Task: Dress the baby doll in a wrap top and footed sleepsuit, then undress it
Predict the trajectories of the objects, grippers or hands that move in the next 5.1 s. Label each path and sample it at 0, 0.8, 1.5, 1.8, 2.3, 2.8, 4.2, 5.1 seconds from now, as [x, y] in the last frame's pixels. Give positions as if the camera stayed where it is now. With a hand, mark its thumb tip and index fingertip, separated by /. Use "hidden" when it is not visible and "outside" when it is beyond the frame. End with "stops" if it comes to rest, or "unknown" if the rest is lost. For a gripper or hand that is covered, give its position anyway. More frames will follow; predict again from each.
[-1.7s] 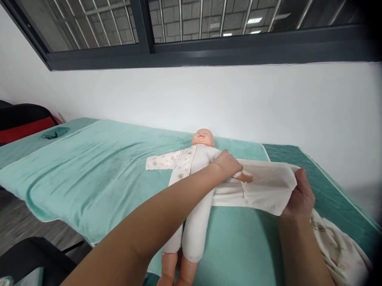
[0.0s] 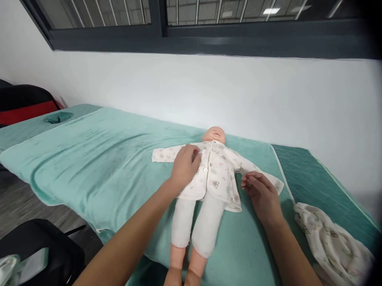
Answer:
left hand: [197, 155]/[199, 153] [183, 195]/[186, 195] [175, 196]/[177, 196] [175, 198]/[175, 199] [176, 196]/[175, 199] [176, 195]/[175, 200] [174, 180]/[178, 179] [184, 145]/[193, 147]
right hand: [250, 177]/[246, 176] [228, 208]/[230, 197] [236, 206]/[233, 196] [244, 215]/[238, 204] [226, 202]/[221, 184] [216, 206]/[209, 190] unknown

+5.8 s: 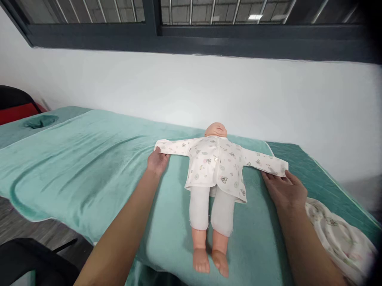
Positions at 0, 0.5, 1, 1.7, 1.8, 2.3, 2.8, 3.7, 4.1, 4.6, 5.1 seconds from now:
left hand: [159, 146]/[161, 140] [164, 158]/[158, 150] [190, 188]/[198, 175] [204, 182]/[207, 173] [203, 181]/[206, 178] [184, 170]/[179, 166] [189, 174]/[188, 167] [181, 173]/[174, 161] [192, 175]/[191, 163] [185, 173]/[190, 165] [183, 176]/[188, 165]
right hand: [283, 172]/[284, 164] [266, 194]/[274, 185] [239, 201]/[239, 186] [249, 182]/[248, 194] [249, 182]/[248, 194] [258, 183]/[257, 186] [261, 185]/[262, 182] [255, 187]/[253, 181] [253, 186]/[252, 182] [243, 188]/[245, 177] [252, 194]/[250, 177]

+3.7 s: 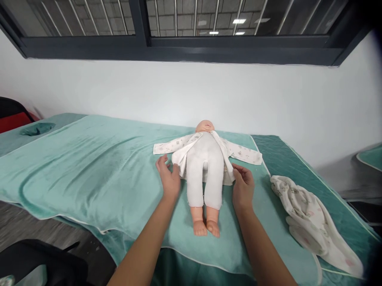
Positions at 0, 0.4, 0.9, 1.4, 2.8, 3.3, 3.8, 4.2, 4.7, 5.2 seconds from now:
white printed baby pants: [311, 220] [311, 220] [311, 220] [311, 220] [297, 201] [260, 219] outside hidden [193, 278] [187, 278]
left hand: [174, 164]/[168, 155] [184, 165]/[183, 156] [178, 164]/[182, 157] [177, 167]/[180, 157] [177, 175]/[184, 171] [227, 229]/[226, 202] [172, 194]/[183, 175] unknown
right hand: [235, 170]/[235, 166] [234, 170]/[234, 167] [226, 172]/[228, 164] [234, 176]/[233, 163] [291, 202]/[292, 188] [269, 197]/[269, 176] [240, 258]/[224, 169] unknown

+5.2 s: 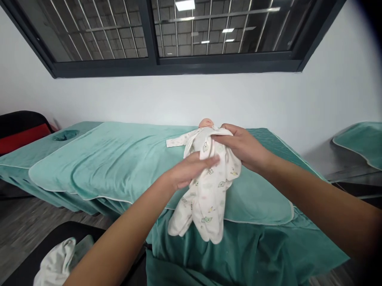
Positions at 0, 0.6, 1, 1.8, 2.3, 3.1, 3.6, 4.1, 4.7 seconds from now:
white printed baby pants: [207, 183] [209, 172] [204, 165] [217, 169] [215, 196] [215, 187] [215, 178] [218, 170] [209, 156]
left hand: [220, 158]/[223, 157] [210, 164]/[217, 160] [208, 146]/[215, 144] [218, 150]/[223, 151] [220, 177]/[218, 178] [227, 181]/[230, 173] [222, 162]/[221, 162] [222, 157]/[221, 150] [210, 148]/[209, 143]
right hand: [213, 136]/[218, 141] [219, 134]/[206, 136] [211, 158]/[202, 158] [239, 140]/[224, 145] [222, 183]/[219, 184] [230, 170]/[227, 165] [229, 165]/[225, 161] [233, 164]/[228, 160] [224, 153]/[226, 149]

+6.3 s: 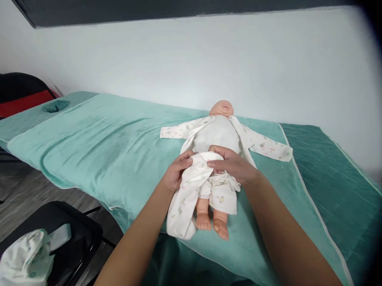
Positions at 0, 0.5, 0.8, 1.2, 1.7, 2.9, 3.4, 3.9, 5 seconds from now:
white printed baby pants: [200, 186] [203, 188] [202, 189] [200, 186] [202, 191] [204, 184] [203, 186] [211, 182] [209, 181]
left hand: [192, 160]/[191, 163] [197, 163]/[193, 164] [197, 161]/[189, 160] [196, 157]/[190, 159] [197, 167]/[198, 160] [199, 169]/[201, 157] [197, 164]/[193, 160] [205, 175]/[204, 160] [202, 178]/[203, 173]
right hand: [207, 164]/[211, 163] [216, 170]/[216, 164] [212, 178]/[204, 169] [202, 163]/[203, 168] [210, 158]/[214, 159] [204, 158]/[196, 153] [201, 180]/[194, 172] [203, 159]/[198, 156] [202, 170]/[195, 162]

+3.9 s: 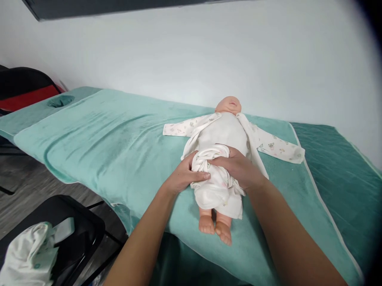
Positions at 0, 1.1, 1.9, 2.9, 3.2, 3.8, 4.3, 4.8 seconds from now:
white printed baby pants: [216, 183] [214, 183] [214, 218] [207, 226] [203, 226] [207, 213] [205, 204] [209, 193]
left hand: [210, 176]/[209, 159] [207, 179]/[207, 173] [203, 221]/[208, 215] [192, 248]/[190, 237] [186, 240]/[186, 235] [188, 216]/[190, 213] [188, 188]/[186, 186] [191, 175]/[190, 169]
right hand: [208, 159]/[203, 155] [206, 170]/[200, 161] [208, 194]/[208, 192] [214, 203]/[216, 200] [209, 205]/[215, 203] [209, 199]/[208, 199] [206, 196]/[205, 191] [208, 182]/[208, 181]

